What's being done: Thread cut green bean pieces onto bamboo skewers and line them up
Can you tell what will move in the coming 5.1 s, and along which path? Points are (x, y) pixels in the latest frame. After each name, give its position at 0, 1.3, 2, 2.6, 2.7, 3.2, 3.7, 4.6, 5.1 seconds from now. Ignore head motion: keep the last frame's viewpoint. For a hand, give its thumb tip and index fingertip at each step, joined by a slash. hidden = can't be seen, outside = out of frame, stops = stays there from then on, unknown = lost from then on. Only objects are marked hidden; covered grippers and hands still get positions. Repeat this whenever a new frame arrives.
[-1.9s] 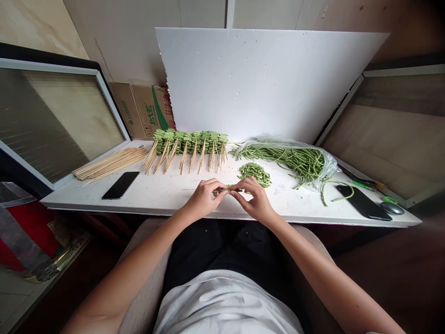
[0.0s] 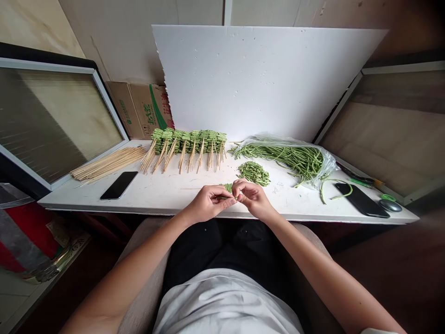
cut green bean piece: hidden (249, 190) (238, 187) (235, 192) (236, 191) (238, 193) (232, 190) hidden hidden
left hand: (237, 202)/(237, 202) (228, 193)/(233, 178) (232, 196)/(228, 167) (233, 196)/(231, 202) (230, 197)/(229, 205) (227, 202)/(231, 212) (235, 195)/(231, 196) (221, 178)/(219, 181) (217, 175)/(213, 179)
right hand: (236, 196)/(236, 198) (243, 185)/(249, 187) (237, 188)/(237, 189) (232, 194)/(233, 196) (231, 196)/(232, 198) (234, 204)/(235, 205) (232, 189)/(231, 191) (241, 186)/(249, 188) (236, 186)/(242, 190)

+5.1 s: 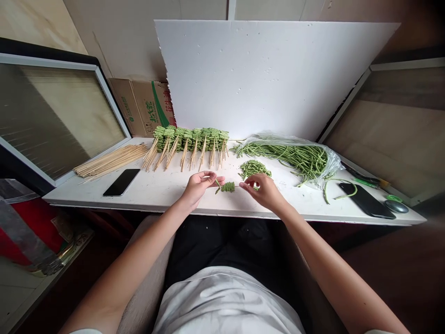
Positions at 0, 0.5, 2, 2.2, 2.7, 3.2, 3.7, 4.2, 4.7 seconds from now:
bamboo skewer loaded with green bean pieces: (225, 187) (225, 187) (224, 187) (224, 187) (224, 187) (227, 177) (236, 169) stops
cut green bean piece: (217, 190) (220, 185) (205, 176) hidden hidden hidden hidden hidden hidden
cut green bean piece: hidden hidden hidden (238, 186) (245, 176) (251, 170) (259, 164) (257, 164) (254, 170)
left hand: (219, 173)/(215, 177) (223, 177)/(220, 180) (205, 169)/(203, 167) (195, 174)/(195, 170) (206, 183)/(207, 184) (206, 180)/(207, 182) (210, 175)/(212, 176) (209, 176)/(212, 177) (203, 177)/(211, 177)
right hand: (238, 184)/(244, 188) (226, 194)/(228, 191) (237, 190)/(239, 190) (236, 188)/(240, 186) (246, 176)/(245, 177) unknown

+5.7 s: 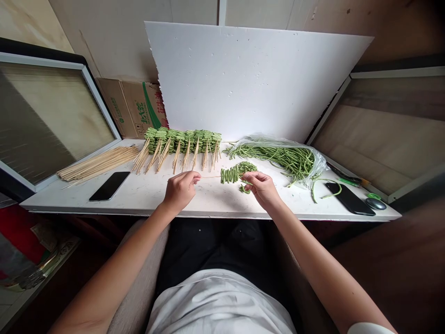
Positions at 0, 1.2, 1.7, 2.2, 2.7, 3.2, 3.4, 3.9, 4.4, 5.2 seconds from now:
bamboo skewer loaded with green bean pieces: (224, 176) (190, 147) (178, 144) (191, 150) (221, 170) stops
cut green bean piece: hidden (184, 177) (202, 172) (221, 166) (252, 168) (245, 171) stops
left hand: (186, 182)/(199, 180) (162, 157)/(167, 158) (152, 154)/(157, 155) (165, 158)/(169, 159) (187, 170)/(191, 172) (188, 172)/(194, 174) (188, 172)/(194, 174) (189, 173)/(194, 175) (184, 175)/(193, 175) (185, 177)/(196, 177)
right hand: (244, 175)/(245, 177) (220, 185)/(219, 186) (186, 174)/(186, 176) (222, 171)/(224, 172) (252, 169)/(247, 168) (246, 171)/(243, 173) stops

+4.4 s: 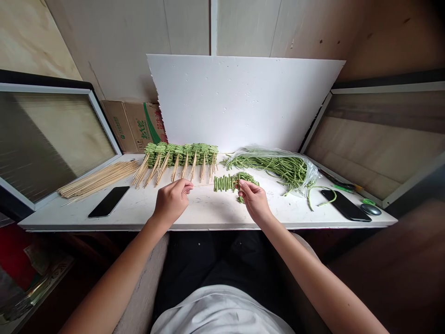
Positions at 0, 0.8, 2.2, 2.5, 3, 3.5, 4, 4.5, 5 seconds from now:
cut green bean piece: hidden hidden (242, 199) (239, 198) (244, 181) (244, 180) (240, 182) (239, 183) (237, 185)
right hand: (239, 182)/(237, 184) (240, 182)/(239, 183) (242, 192)/(246, 196) (239, 200)/(241, 200) (243, 180)/(241, 182) (245, 179)/(243, 179) (243, 180)/(241, 180) (242, 182)/(240, 182) (239, 183)/(239, 184)

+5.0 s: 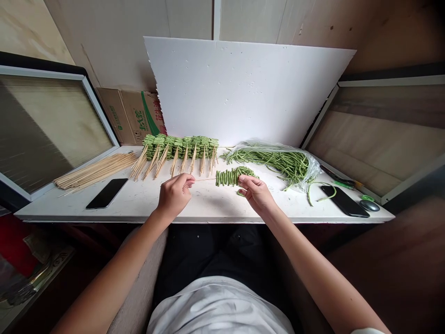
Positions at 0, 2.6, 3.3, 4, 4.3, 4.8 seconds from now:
bamboo skewer loaded with green bean pieces: (220, 178) hidden (153, 140) (150, 142) stops
right hand: (240, 177)/(240, 178) (243, 176)/(236, 180) stops

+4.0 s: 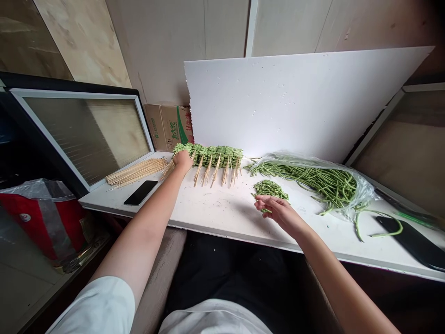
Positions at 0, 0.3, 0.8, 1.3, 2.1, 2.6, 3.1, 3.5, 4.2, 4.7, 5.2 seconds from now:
bare bamboo skewer: hidden hidden hidden hidden hidden (123, 169) (162, 168) (208, 166) (222, 189) (240, 190) (240, 197)
cut green bean piece: hidden hidden hidden hidden hidden hidden hidden hidden (265, 210) (287, 189) (290, 184)
right hand: (265, 196)/(256, 199) (268, 195)/(259, 196) (262, 195)/(258, 196) (264, 194)/(260, 194) (259, 196)/(256, 196) (266, 192)/(264, 192) (269, 209)/(269, 210) (270, 207)/(267, 208) (266, 207)/(263, 208) (285, 189)/(285, 189) (292, 187)/(287, 182)

